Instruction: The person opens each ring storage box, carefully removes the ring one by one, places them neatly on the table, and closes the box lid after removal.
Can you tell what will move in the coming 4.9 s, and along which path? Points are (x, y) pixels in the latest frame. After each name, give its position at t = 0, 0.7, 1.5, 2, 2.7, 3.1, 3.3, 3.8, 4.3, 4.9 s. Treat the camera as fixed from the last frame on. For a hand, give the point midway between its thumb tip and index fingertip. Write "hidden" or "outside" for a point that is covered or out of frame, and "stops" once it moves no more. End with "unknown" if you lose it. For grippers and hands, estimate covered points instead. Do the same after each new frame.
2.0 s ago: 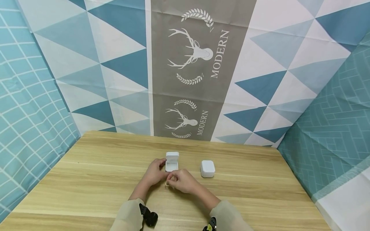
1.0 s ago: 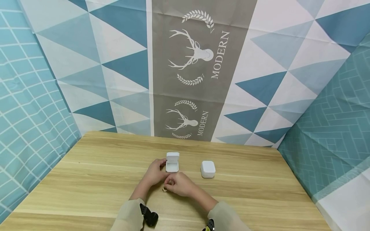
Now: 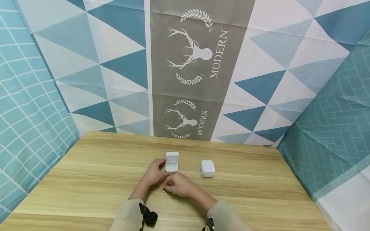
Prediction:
right hand: (160, 191) (160, 191) (160, 190) (164, 184) (170, 174) (173, 166) (174, 164) (176, 160) (176, 157) (174, 154)

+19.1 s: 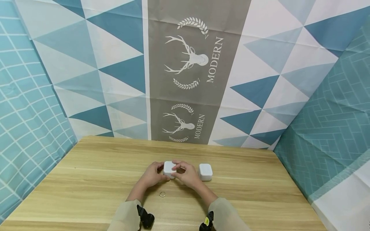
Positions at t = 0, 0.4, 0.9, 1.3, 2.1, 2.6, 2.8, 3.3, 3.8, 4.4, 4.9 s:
left hand: (164, 173) (164, 173) (164, 173) (163, 169) (169, 165) (175, 166) (178, 167) (184, 168) (190, 170) (195, 174) (196, 175)
right hand: (168, 174) (168, 169) (172, 166) (175, 164) (188, 159) (197, 159) (200, 159) (206, 160) (207, 164) (207, 166) (205, 169)

